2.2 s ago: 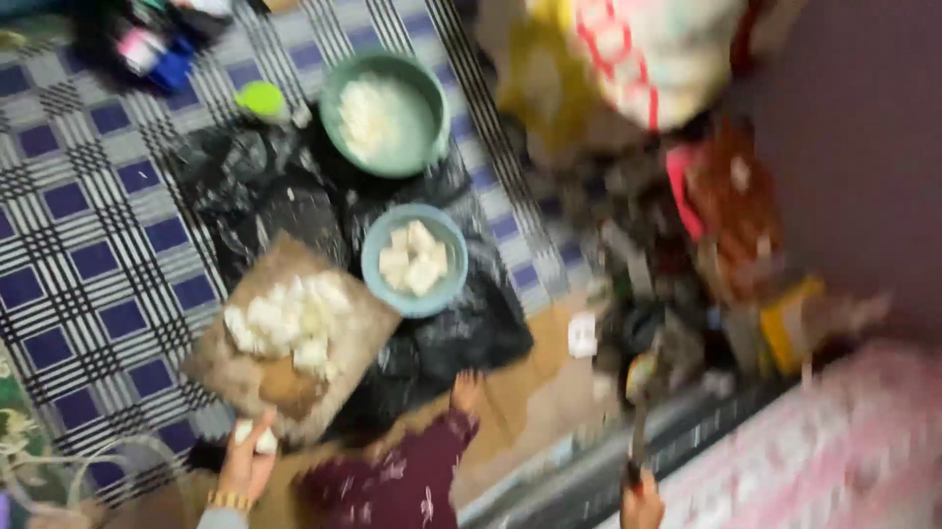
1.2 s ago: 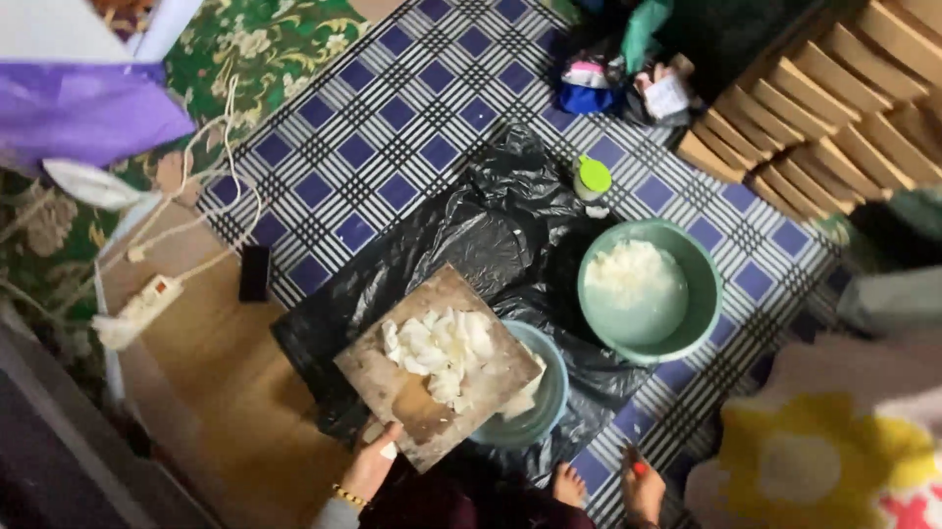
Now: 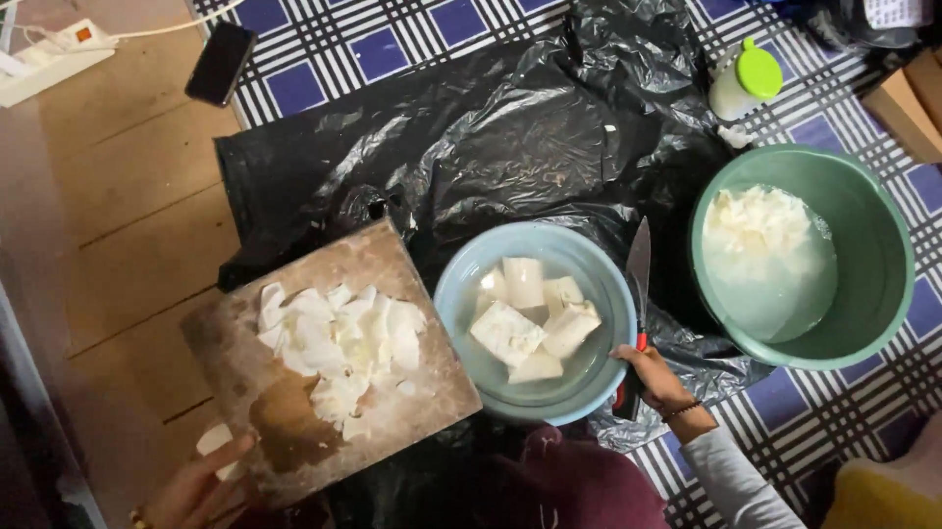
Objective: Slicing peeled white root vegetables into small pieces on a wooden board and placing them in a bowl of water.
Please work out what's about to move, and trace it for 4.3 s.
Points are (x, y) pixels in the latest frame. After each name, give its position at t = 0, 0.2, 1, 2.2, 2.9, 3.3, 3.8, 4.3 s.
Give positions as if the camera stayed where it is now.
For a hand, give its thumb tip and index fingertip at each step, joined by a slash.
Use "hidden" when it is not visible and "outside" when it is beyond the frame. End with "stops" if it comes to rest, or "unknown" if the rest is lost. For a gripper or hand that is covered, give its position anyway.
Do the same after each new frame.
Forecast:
square wooden cutting board: (331, 364) (316, 370) (399, 346) (519, 295) stops
red-handled kitchen knife: (637, 301) (632, 290) (627, 139) (621, 138) (779, 299) (882, 296) (794, 291) (699, 320)
light blue bowl of peeled root chunks: (534, 323) (525, 310) (535, 111) (524, 72) stops
small peeled white root piece: (219, 448) (204, 467) (302, 394) (453, 312) (365, 338) (324, 411) (578, 478) outside
left hand: (241, 447)/(249, 455) (230, 473)/(238, 454) (331, 391)/(326, 373) (478, 324)/(471, 317) (372, 352)/(364, 317) (344, 427)/(332, 404) (601, 521)/(593, 482) outside
right hand: (622, 353)/(612, 357) (614, 342)/(604, 344) (592, 165)/(586, 165) (586, 175)/(579, 171) (730, 322)/(710, 298) (811, 348)/(777, 313) (776, 357)/(720, 326) (705, 363)/(653, 354)

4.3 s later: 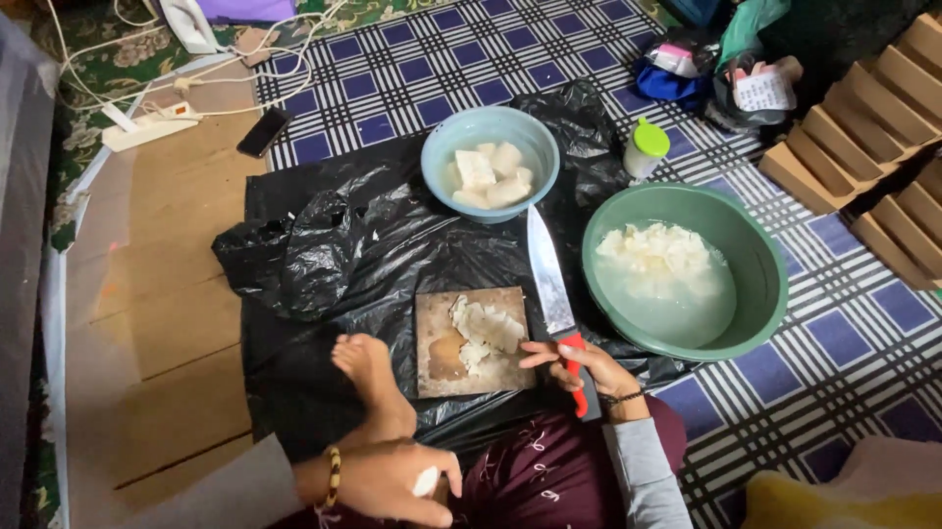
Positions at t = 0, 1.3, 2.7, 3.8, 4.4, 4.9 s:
red-handled kitchen knife: (559, 312) (486, 369) (508, 364) (467, 361) (464, 365) (468, 369)
small peeled white root piece: (427, 480) (312, 349) (323, 376) (316, 366) (322, 371) (332, 371)
left hand: (442, 515)/(447, 496) (320, 370)/(331, 351) (341, 387)/(343, 355) (336, 373)/(333, 345) (342, 374)/(337, 348) (348, 375)/(342, 352)
right hand: (561, 347)/(527, 344) (491, 398)/(462, 401) (500, 405)/(477, 404) (465, 384)/(454, 406) (461, 392)/(463, 421) (464, 391)/(466, 417)

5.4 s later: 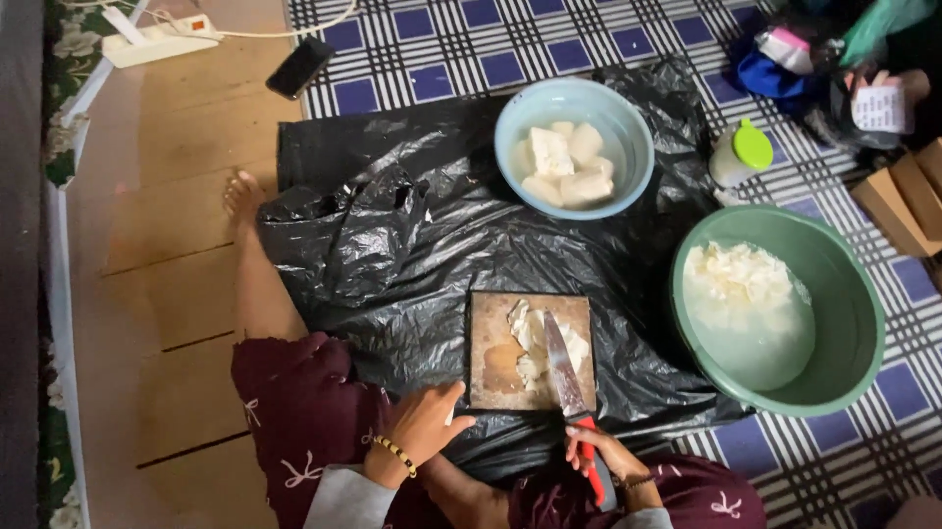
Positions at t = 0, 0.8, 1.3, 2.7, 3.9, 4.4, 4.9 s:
red-handled kitchen knife: (571, 400) (618, 375) (575, 376) (537, 362) (520, 376) (521, 383) (508, 363)
small peeled white root piece: (449, 416) (456, 415) (486, 364) (511, 368) stops
left hand: (467, 416)/(458, 391) (470, 422)/(463, 397) (487, 383)/(479, 348) (515, 382)/(502, 365) (510, 379)/(498, 364) stops
right hand: (571, 425)/(572, 455) (598, 408)/(584, 420) (580, 393)/(586, 422) (559, 405)/(572, 411) (546, 423)/(557, 417) (546, 431)/(558, 422) (534, 405)/(548, 401)

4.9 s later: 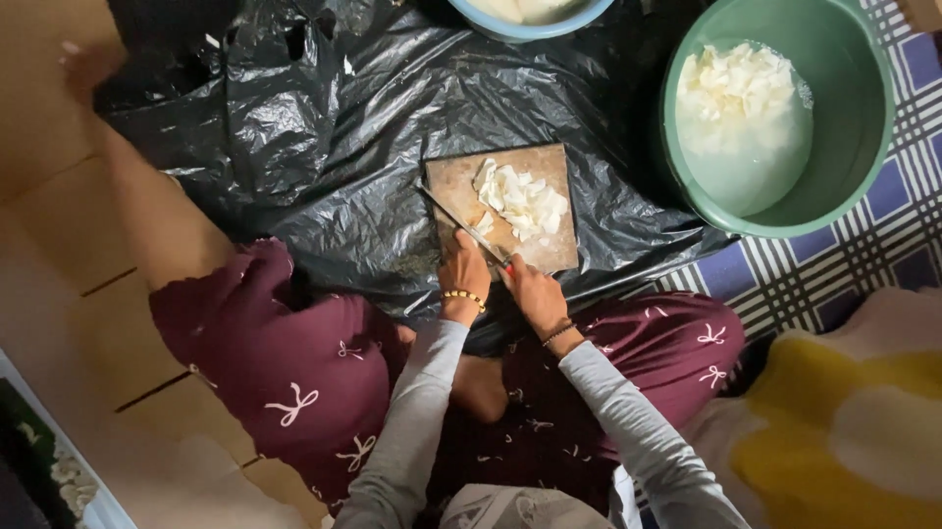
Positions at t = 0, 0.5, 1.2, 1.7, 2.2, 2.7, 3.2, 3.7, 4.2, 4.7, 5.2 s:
red-handled kitchen knife: (469, 234) (492, 265) (482, 219) (484, 247) (474, 236) (471, 229) (484, 265) (463, 240) (474, 255) (477, 231) (482, 264)
right hand: (502, 273)/(517, 267) (507, 292)/(520, 289) (504, 263)/(521, 258) (507, 286)/(520, 284) (500, 279)/(514, 271) (497, 270)/(510, 257) (509, 307)/(510, 288) (496, 289)/(498, 272) (497, 307)/(502, 288) (497, 289)/(502, 275) (499, 307)/(502, 290)

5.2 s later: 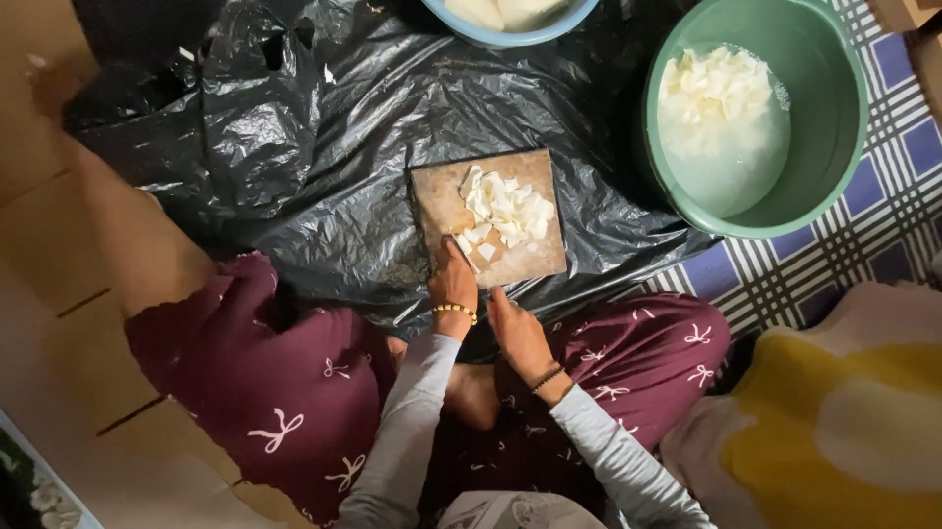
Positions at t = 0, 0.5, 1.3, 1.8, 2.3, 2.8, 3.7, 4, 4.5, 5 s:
red-handled kitchen knife: (471, 264) (472, 257) (460, 239) (461, 245) (463, 249) (459, 239) (486, 240) (488, 242) (487, 244) (478, 246)
left hand: (456, 252)/(445, 237) (458, 252)/(444, 238) (454, 254)/(445, 243) (455, 254)/(445, 240) (455, 255)/(444, 243) (456, 257)/(447, 242) (454, 259)/(437, 267) (450, 272)/(432, 250) (461, 257)/(441, 253) (466, 268)/(447, 248)
right hand: (490, 307)/(492, 289) (495, 313)/(497, 300) (491, 294)/(495, 281) (489, 299)/(491, 286) (493, 297)/(495, 283) (489, 298)/(492, 284) (512, 295)/(514, 282) (511, 299)/(513, 286) stops

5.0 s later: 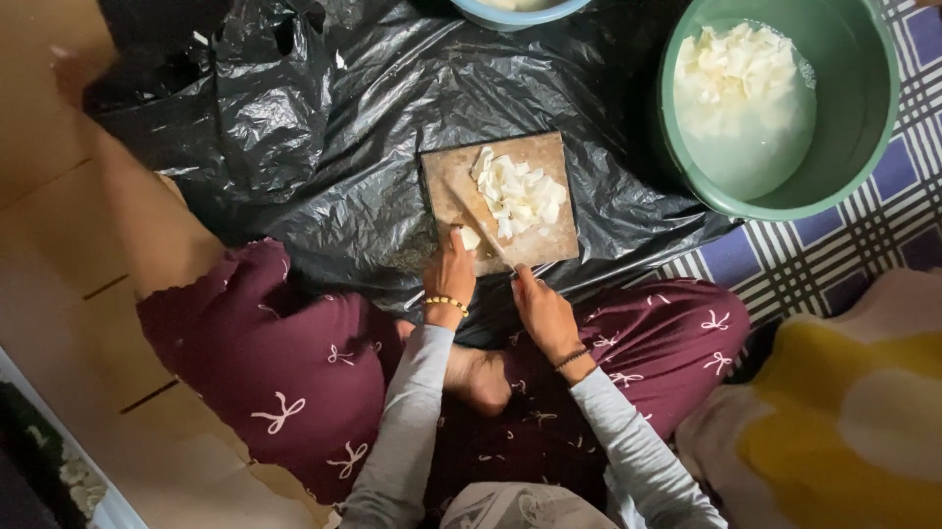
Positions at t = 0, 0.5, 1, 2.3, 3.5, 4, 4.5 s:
red-handled kitchen knife: (486, 229) (474, 251) (461, 232) (476, 235) (480, 248) (478, 244) (476, 253)
left hand: (474, 252)/(455, 231) (465, 253)/(456, 240) (464, 255)/(456, 236) (466, 246)/(455, 229) (462, 255)/(444, 231) (461, 255)/(444, 232) (456, 256)/(435, 235)
right hand: (515, 289)/(517, 272) (509, 299)/(506, 278) (493, 279)/(497, 262) (501, 283)/(511, 275) (495, 295)/(501, 278) (494, 293)/(501, 279) (494, 296)/(501, 289)

